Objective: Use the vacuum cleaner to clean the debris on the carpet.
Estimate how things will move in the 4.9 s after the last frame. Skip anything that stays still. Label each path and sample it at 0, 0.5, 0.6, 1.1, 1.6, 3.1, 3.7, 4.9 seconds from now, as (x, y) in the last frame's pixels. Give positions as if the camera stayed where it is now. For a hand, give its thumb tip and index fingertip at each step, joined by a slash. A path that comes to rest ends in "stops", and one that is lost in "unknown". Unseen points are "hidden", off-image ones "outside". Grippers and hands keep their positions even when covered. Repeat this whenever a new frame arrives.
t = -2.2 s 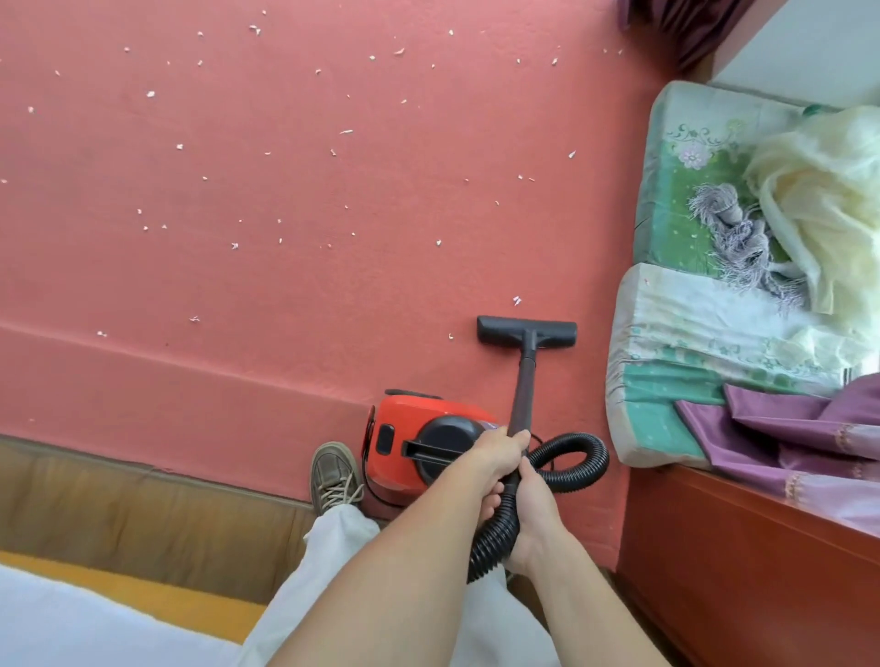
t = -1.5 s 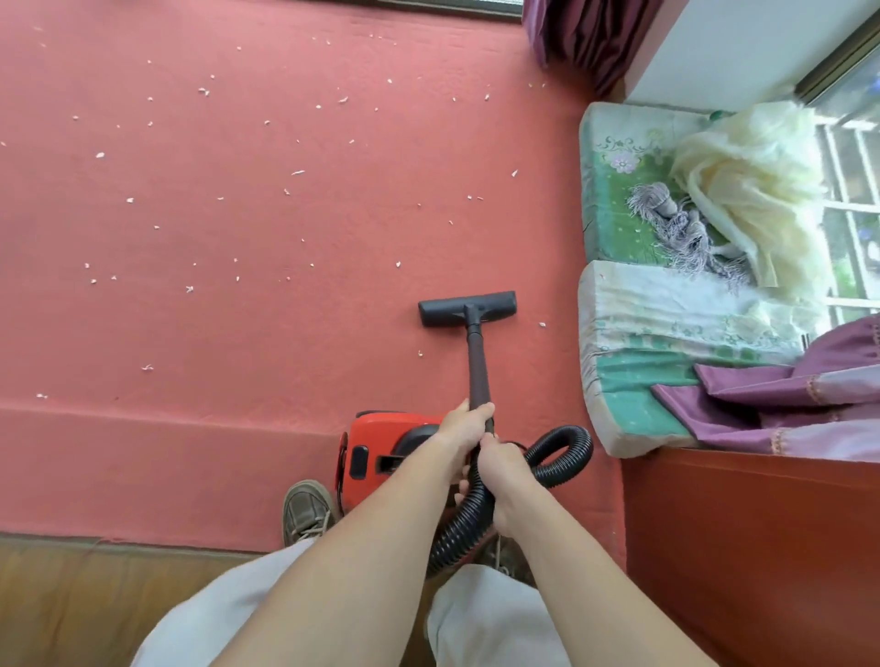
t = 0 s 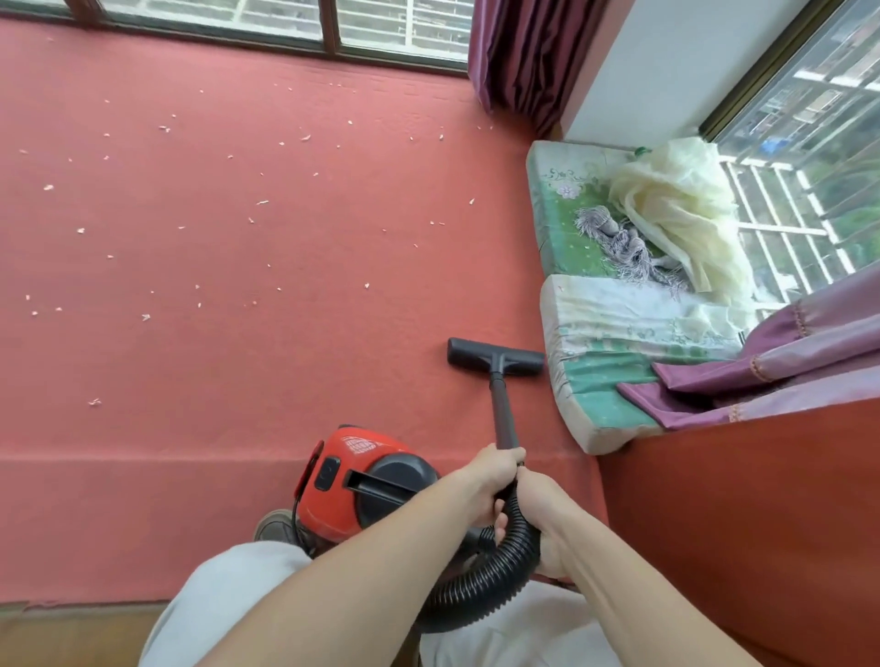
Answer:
black vacuum wand with floor nozzle and hose: (503, 415) (400, 368) (393, 358) (356, 316) (437, 309) (472, 347) (473, 325) (510, 224)
red and grey vacuum cleaner canister: (374, 488) (374, 488) (374, 488) (374, 488) (374, 488) (374, 488) (371, 461) (411, 320)
left hand: (521, 455)/(517, 465) (424, 404)/(429, 419) (421, 386)/(426, 403) (378, 358)/(386, 374) (463, 365)/(478, 439) (481, 422)/(476, 443) (475, 447)/(464, 461) (521, 274)/(519, 333)
right hand: (511, 471)/(500, 476) (418, 428)/(401, 460) (415, 413)/(403, 441) (375, 351)/(371, 377) (454, 331)/(457, 347) (502, 382)/(517, 405) (493, 368)/(505, 388) (539, 252)/(542, 274)

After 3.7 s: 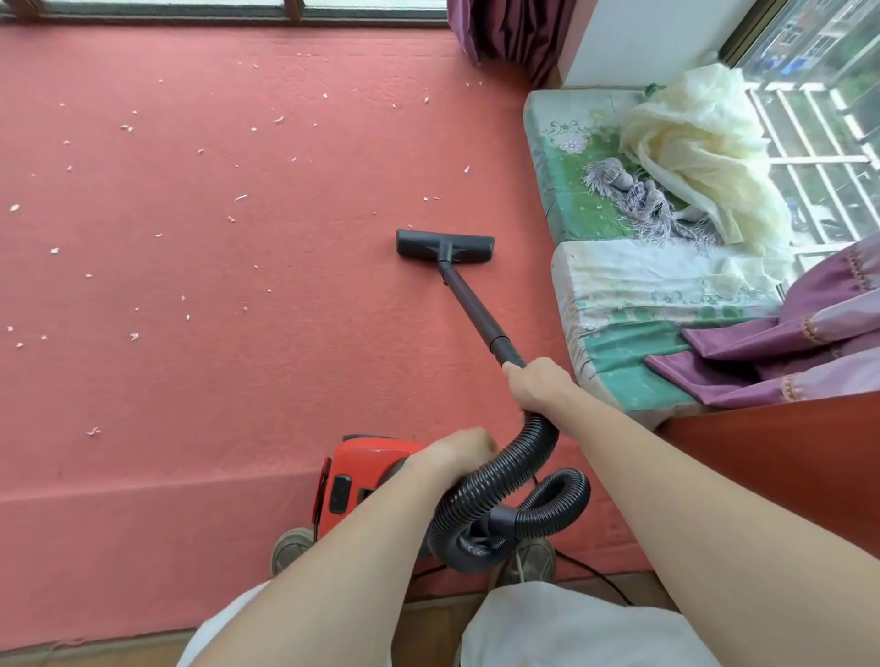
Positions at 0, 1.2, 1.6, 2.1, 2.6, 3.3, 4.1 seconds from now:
black vacuum wand with floor nozzle and hose: (480, 316) (512, 197) (489, 192) (503, 137) (491, 164) (418, 98) (425, 90)
red and grey vacuum cleaner canister: (380, 488) (404, 337) (396, 374) (425, 323) (413, 301) (405, 283) (412, 322)
left hand: (495, 456)/(484, 472) (531, 256)/(534, 326) (528, 356)/(520, 376) (588, 224)/(577, 244) (512, 197)/(533, 206) (429, 122)/(458, 137) (444, 156)/(422, 176)
right hand: (508, 363)/(522, 383) (549, 225)/(554, 252) (517, 226)/(540, 257) (549, 150)/(567, 179) (528, 173)/(551, 196) (444, 116)/(459, 141) (439, 96)/(443, 119)

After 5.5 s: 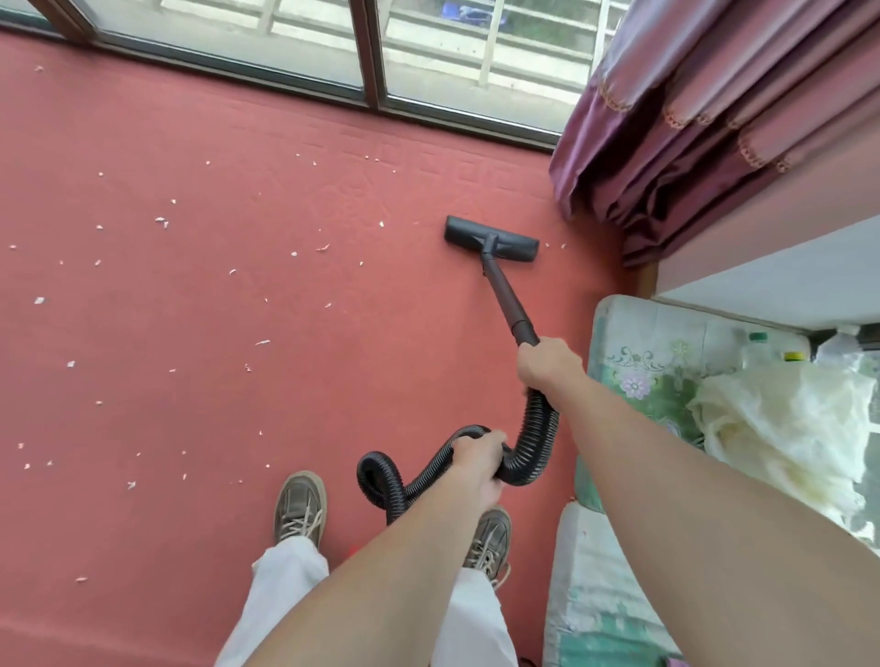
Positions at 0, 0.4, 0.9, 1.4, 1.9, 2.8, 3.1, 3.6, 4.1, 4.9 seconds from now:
black vacuum wand with floor nozzle and hose: (510, 305) (535, 295) (423, 322) (592, 302) (585, 324) (550, 308) (564, 277) (557, 264) (601, 302) (573, 306)
red and grey vacuum cleaner canister: (369, 547) (383, 575) (400, 610) stops
left hand: (508, 447)/(497, 444) (503, 419)/(484, 419) (462, 462)/(451, 456) (516, 434)/(487, 431) (520, 417)/(478, 408) (476, 422)/(444, 408) (459, 386)/(458, 385) (494, 408)/(495, 415) (586, 488)/(581, 461) (556, 484)/(545, 470)
right hand: (528, 348)/(527, 354) (546, 342)/(541, 348) (460, 365)/(451, 368) (596, 347)/(585, 353) (589, 372)/(576, 371) (550, 348)/(545, 351) (541, 312)/(534, 304) (560, 305)/(558, 307) (625, 338)/(624, 343) (591, 353)/(588, 359)

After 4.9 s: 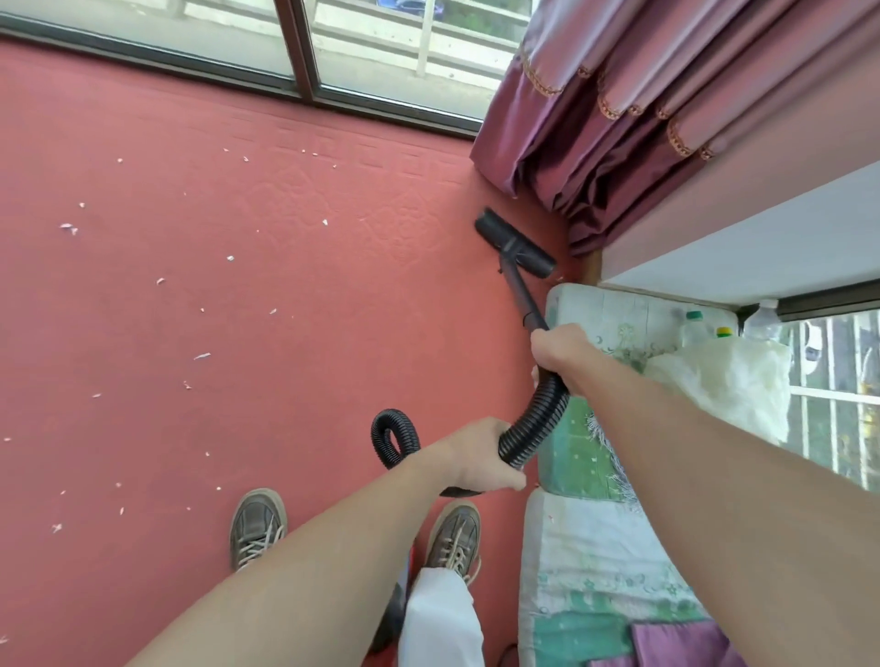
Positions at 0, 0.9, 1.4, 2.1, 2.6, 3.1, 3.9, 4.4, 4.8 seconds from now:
black vacuum wand with floor nozzle and hose: (524, 300) (521, 309) (534, 309) (470, 324) (293, 360) (249, 397) (139, 539) (50, 560) (126, 634)
left hand: (519, 480)/(507, 467) (519, 475)/(508, 462) (526, 460)/(514, 445) (463, 494)/(461, 488) (404, 510)/(384, 502) (350, 564)/(362, 525) (219, 526)/(225, 529) (131, 541)/(134, 551) (201, 603)/(207, 616)
right hand: (544, 345)/(542, 350) (552, 341)/(555, 345) (567, 331)/(563, 341) (505, 367)/(503, 379) (348, 376)/(352, 385) (307, 438)/(317, 426) (197, 612)/(203, 576) (102, 626)/(133, 587) outside/(195, 638)

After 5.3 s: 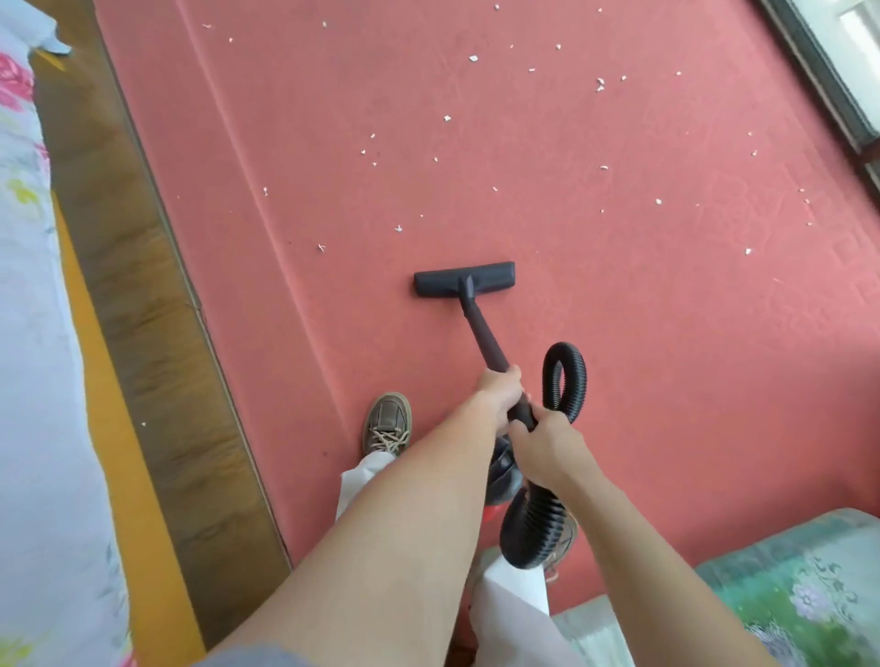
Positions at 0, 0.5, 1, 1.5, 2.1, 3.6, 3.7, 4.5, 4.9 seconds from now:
black vacuum wand with floor nozzle and hose: (488, 344) (416, 340) (315, 260) (400, 273) (417, 239) (659, 215) (668, 222) (787, 275) (816, 258)
left hand: (515, 370)/(519, 383) (456, 373)/(453, 376) (353, 281)/(358, 292) (425, 309)/(423, 316) (442, 284)/(431, 278) (642, 269)/(630, 257) (649, 278)/(629, 258) (759, 321)/(735, 304) (789, 303)/(756, 284)
right hand: (518, 424)/(518, 404) (458, 414)/(461, 383) (340, 308)/(351, 294) (397, 342)/(420, 321) (409, 298)/(426, 291) (635, 265)/(627, 263) (644, 275)/(635, 269) (755, 326)/(739, 316) (797, 307)/(780, 299)

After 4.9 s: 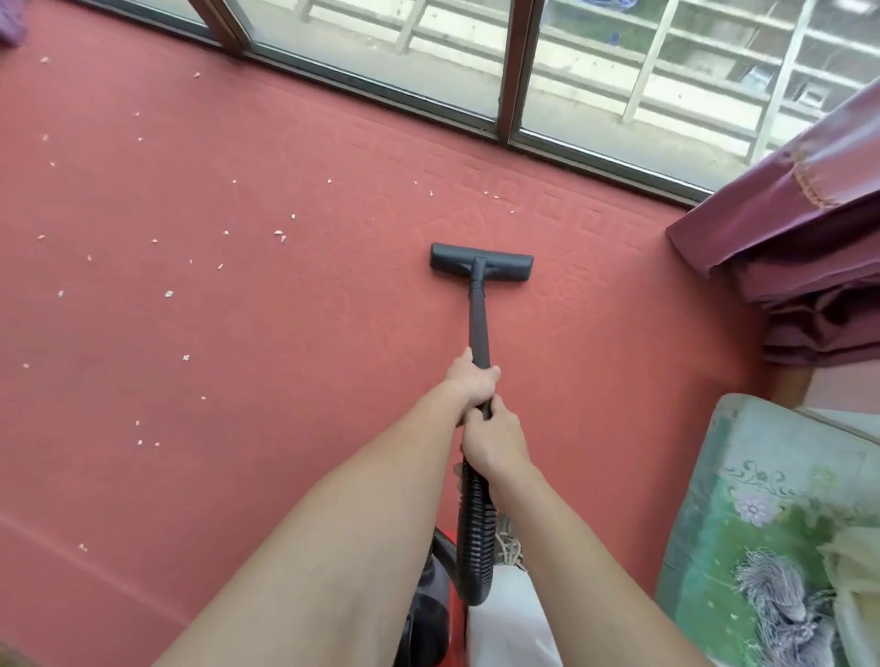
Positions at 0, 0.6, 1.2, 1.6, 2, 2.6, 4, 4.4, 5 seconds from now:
black vacuum wand with floor nozzle and hose: (478, 330) (444, 238) (405, 237) (502, 279) (344, 322) (227, 329) (244, 227) (152, 287) (75, 298)
left hand: (496, 370)/(474, 355) (463, 280)/(442, 260) (426, 280)/(414, 267) (512, 328)/(498, 304) (380, 358)/(366, 345) (269, 355)/(254, 343) (291, 250)/(273, 248) (204, 332)/(239, 329) (205, 413)/(183, 424)
right hand: (477, 414)/(473, 396) (452, 309)/(440, 307) (405, 305)/(397, 305) (492, 361)/(481, 357) (370, 398)/(359, 395) (248, 391)/(243, 393) (270, 270)/(266, 282) (188, 318)/(188, 326) (115, 312)/(117, 321)

